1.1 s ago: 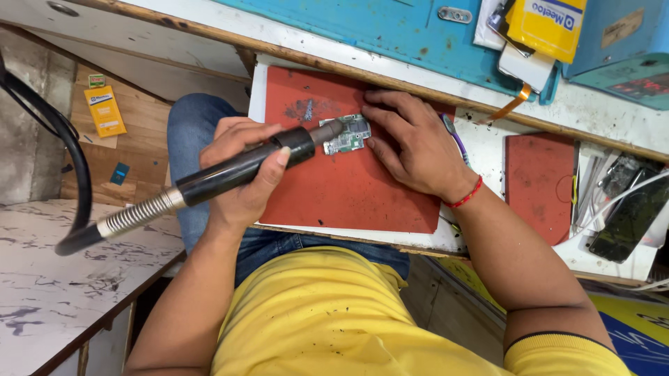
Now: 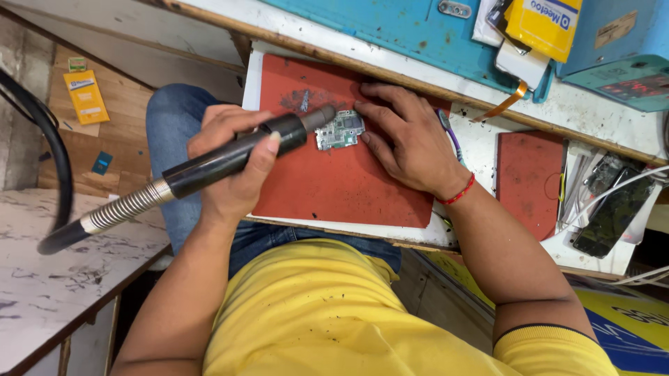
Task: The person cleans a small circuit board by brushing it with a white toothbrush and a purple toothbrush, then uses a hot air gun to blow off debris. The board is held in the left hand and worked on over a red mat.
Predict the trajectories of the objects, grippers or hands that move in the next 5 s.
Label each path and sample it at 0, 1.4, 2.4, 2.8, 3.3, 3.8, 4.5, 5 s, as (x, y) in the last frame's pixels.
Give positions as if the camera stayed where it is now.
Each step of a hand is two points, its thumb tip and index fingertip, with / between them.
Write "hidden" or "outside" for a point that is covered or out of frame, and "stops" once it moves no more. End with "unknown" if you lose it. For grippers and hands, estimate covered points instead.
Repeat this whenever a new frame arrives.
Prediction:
small green circuit board: (340, 129) (346, 128) (354, 127) (356, 125) (354, 125) (354, 125) (350, 132) (347, 138)
left hand: (281, 141)/(268, 121) (284, 150)/(274, 128) (283, 164)/(277, 146) (273, 150)/(268, 134) (279, 150)/(270, 133) (283, 163)/(276, 145) (282, 161)/(276, 144) (287, 160)/(276, 137)
right hand: (366, 139)/(359, 105) (363, 155)/(359, 108) (369, 149)/(364, 108) (369, 147)/(366, 105) (369, 147)/(364, 105) (371, 148)/(366, 106) (369, 151)/(363, 112) (370, 155)/(362, 111)

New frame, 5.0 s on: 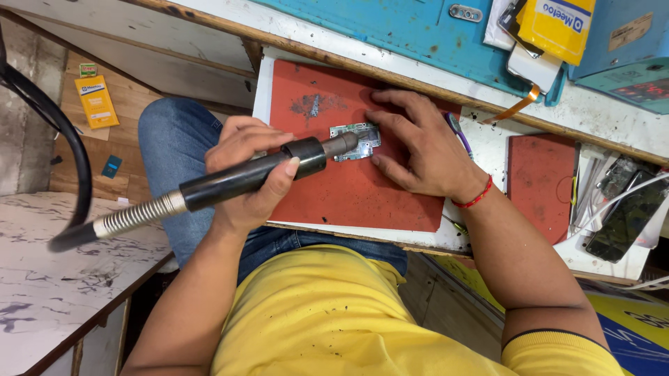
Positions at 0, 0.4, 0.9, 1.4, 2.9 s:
black hot air gun: (238, 179) (240, 173) (239, 174) (248, 181) (228, 169)
small green circuit board: (355, 141) (354, 140) (355, 127) (351, 134) (366, 125)
left hand: (297, 164)/(287, 141) (299, 160)/(291, 139) (304, 164)/(292, 143) (306, 172)/(297, 145) (288, 144)/(277, 129)
right hand: (378, 158)/(371, 115) (380, 150)/(376, 117) (379, 143)/(376, 110) (377, 147)/(372, 113) (380, 149)/(381, 107)

